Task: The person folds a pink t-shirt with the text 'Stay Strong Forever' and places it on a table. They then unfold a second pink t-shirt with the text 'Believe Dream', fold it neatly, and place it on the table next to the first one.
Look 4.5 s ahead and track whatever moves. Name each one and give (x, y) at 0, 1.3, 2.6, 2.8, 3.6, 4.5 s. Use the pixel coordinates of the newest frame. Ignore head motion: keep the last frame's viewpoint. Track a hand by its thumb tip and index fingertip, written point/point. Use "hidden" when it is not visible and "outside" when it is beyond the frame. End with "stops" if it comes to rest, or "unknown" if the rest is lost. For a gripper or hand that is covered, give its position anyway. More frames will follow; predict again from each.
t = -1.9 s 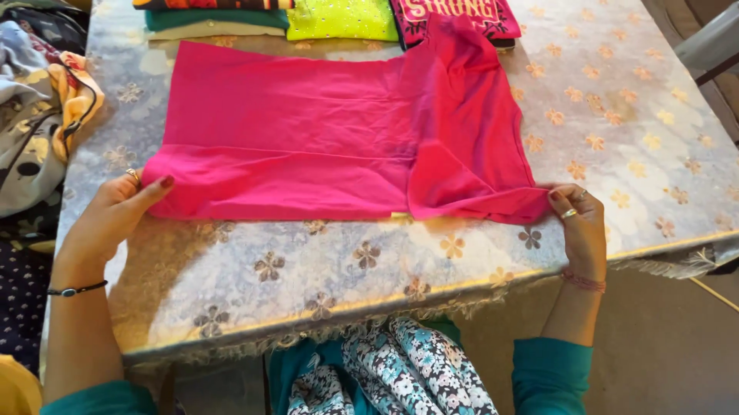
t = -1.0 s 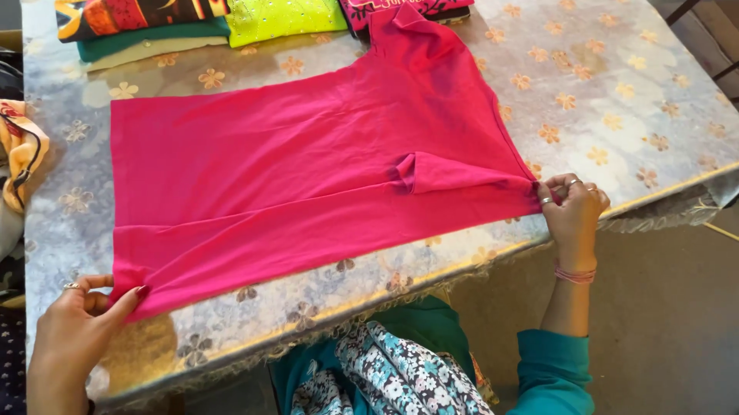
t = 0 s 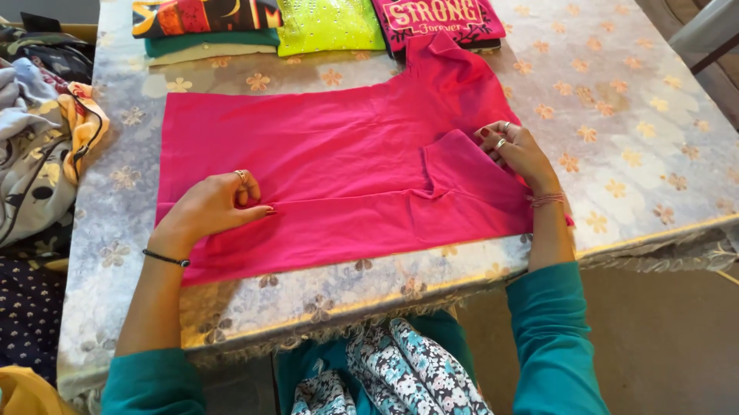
plain pink t-shirt: (358, 167) (352, 171) (362, 168) (356, 170) (356, 183) (355, 190)
left hand: (268, 213)/(253, 200) (264, 222)/(252, 216) (239, 167)/(216, 168) (347, 160)/(329, 152) (448, 156)/(439, 134) (446, 266)/(445, 235)
right hand: (485, 137)/(479, 136) (499, 123)/(516, 116) (493, 137)/(505, 132) (492, 136)/(500, 133) (530, 157)/(533, 157) (556, 212)/(570, 204)

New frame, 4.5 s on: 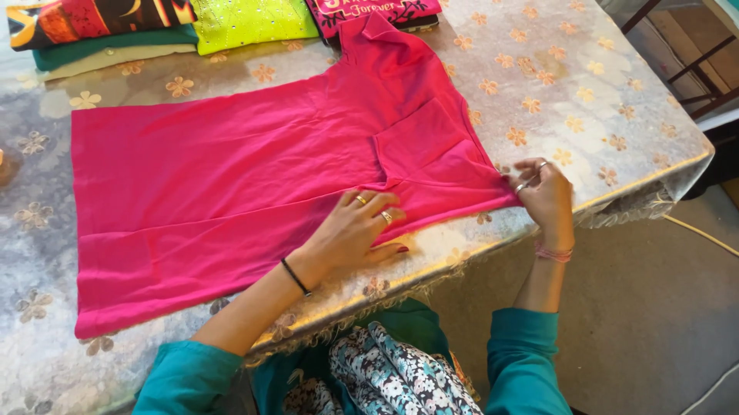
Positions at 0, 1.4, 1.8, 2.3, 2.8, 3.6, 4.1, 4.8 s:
plain pink t-shirt: (298, 179) (301, 163) (291, 171) (292, 167) (293, 162) (297, 160) (304, 162) (311, 164)
left hand: (399, 247)/(396, 215) (156, 213)/(132, 174) (160, 214)/(137, 175) (155, 212)/(132, 175) (93, 196)/(105, 175) (86, 202)/(86, 201) (87, 201)/(91, 198) (104, 203)/(78, 200)
right hand: (506, 177)/(518, 167) (416, 144)/(408, 126) (483, 191)/(482, 179) (432, 166)/(447, 125) (428, 162)/(431, 129) (332, 141)/(330, 114) stops

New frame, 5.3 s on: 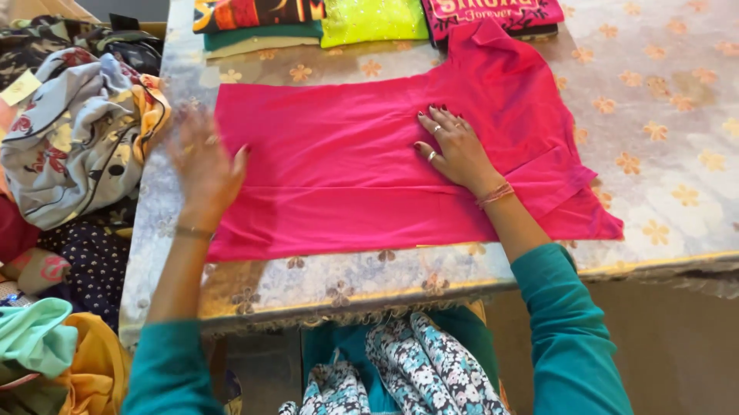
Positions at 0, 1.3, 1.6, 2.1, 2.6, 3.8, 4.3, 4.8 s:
plain pink t-shirt: (404, 161) (386, 158) (387, 172) (387, 187) (388, 182) (393, 143) (382, 142) (381, 146)
left hand: (251, 148)/(211, 111) (246, 100)/(249, 87) (236, 104)/(234, 103) (212, 149)/(211, 144) (260, 134)/(257, 121) (248, 88)/(233, 71) (310, 122)/(285, 93) (309, 123)/(284, 94)
right hand: (419, 146)/(422, 115) (534, 32)/(542, 13) (578, 70)/(608, 31) (587, 138)/(589, 128) (560, 100)/(556, 89) (507, 69)/(532, 37) (493, 83)/(532, 47) (534, 81)/(551, 83)

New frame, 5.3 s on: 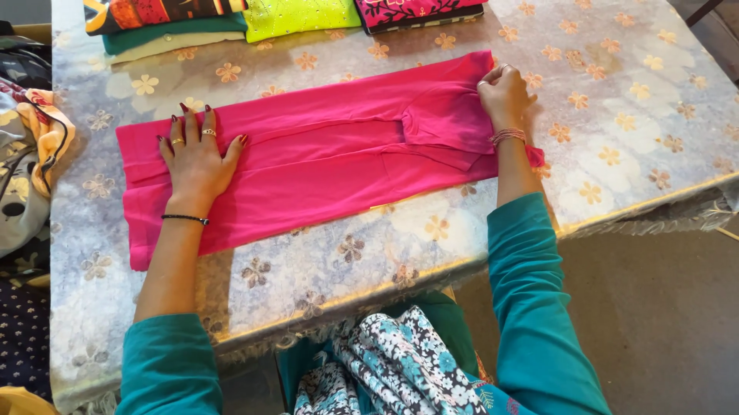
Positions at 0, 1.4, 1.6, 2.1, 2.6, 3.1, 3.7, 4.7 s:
plain pink t-shirt: (327, 156) (325, 157) (329, 157) (330, 156) (325, 154) (327, 153) (317, 159) (313, 164)
left hand: (242, 140)/(206, 109) (241, 142)/(207, 110) (244, 141)/(211, 109) (245, 141)/(211, 110) (242, 142)/(208, 111) (270, 144)/(247, 111) (455, 151)/(457, 135) (388, 117)/(384, 85)
right hand: (483, 84)/(487, 82) (490, 51)/(494, 53) (434, 70)/(450, 52) (436, 74)/(472, 38) (471, 84)/(481, 85) (483, 114)/(489, 102) (503, 108)/(487, 103) (462, 98)/(471, 96)

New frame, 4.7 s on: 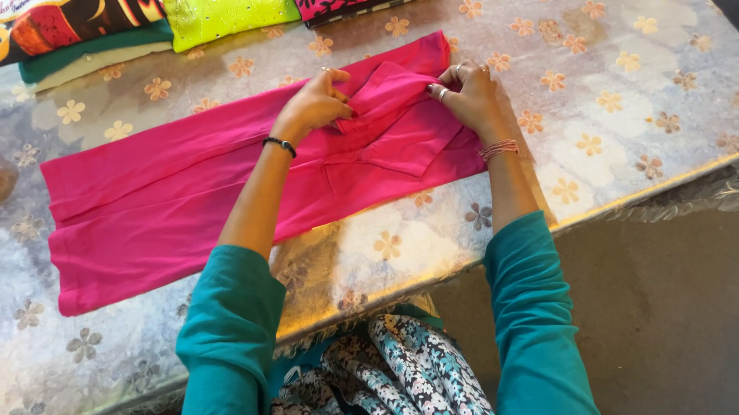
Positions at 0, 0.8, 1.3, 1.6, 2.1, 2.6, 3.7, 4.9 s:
left hand: (352, 114)/(347, 78) (408, 143)/(404, 106) (417, 167)/(418, 161) (404, 181)/(402, 168) (418, 198)/(412, 156) (409, 202)/(404, 173) (421, 228)/(419, 176) (515, 169)/(501, 141)
right hand: (431, 88)/(441, 85) (472, 63)/(468, 55) (465, 102)/(470, 94) (468, 95)/(475, 89) (455, 102)/(475, 76) (451, 93)/(477, 67) (503, 66)/(502, 59) (560, 48)/(551, 73)

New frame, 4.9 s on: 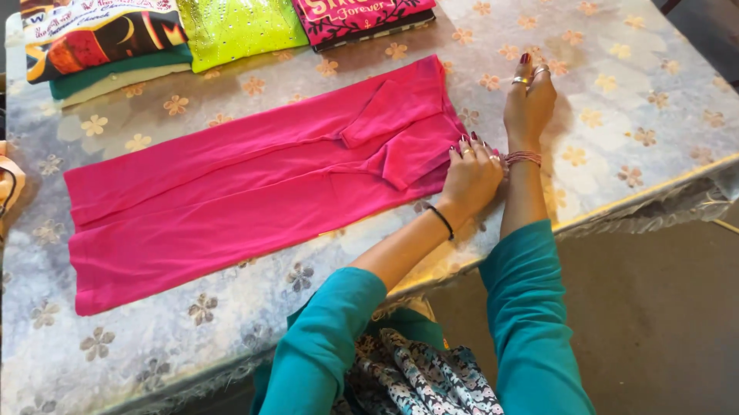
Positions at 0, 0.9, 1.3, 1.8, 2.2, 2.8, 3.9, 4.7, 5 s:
plain pink t-shirt: (277, 184) (258, 194) (224, 185) (219, 184) (218, 173) (225, 168) (241, 173) stops
left hand: (495, 165)/(482, 140) (337, 164)/(349, 161) (249, 210)/(265, 196) (274, 207)/(283, 201) (240, 98)/(246, 107) (261, 75)/(252, 71) (266, 82)/(257, 52) (279, 78)/(279, 64) (270, 66)/(272, 62)
right hand: (527, 55)/(523, 78) (364, 36)/(368, 34) (250, 67)/(261, 70) (294, 215)/(284, 163) (286, 222)/(286, 179) (289, 216)/(292, 183) (298, 220)/(302, 188) stops

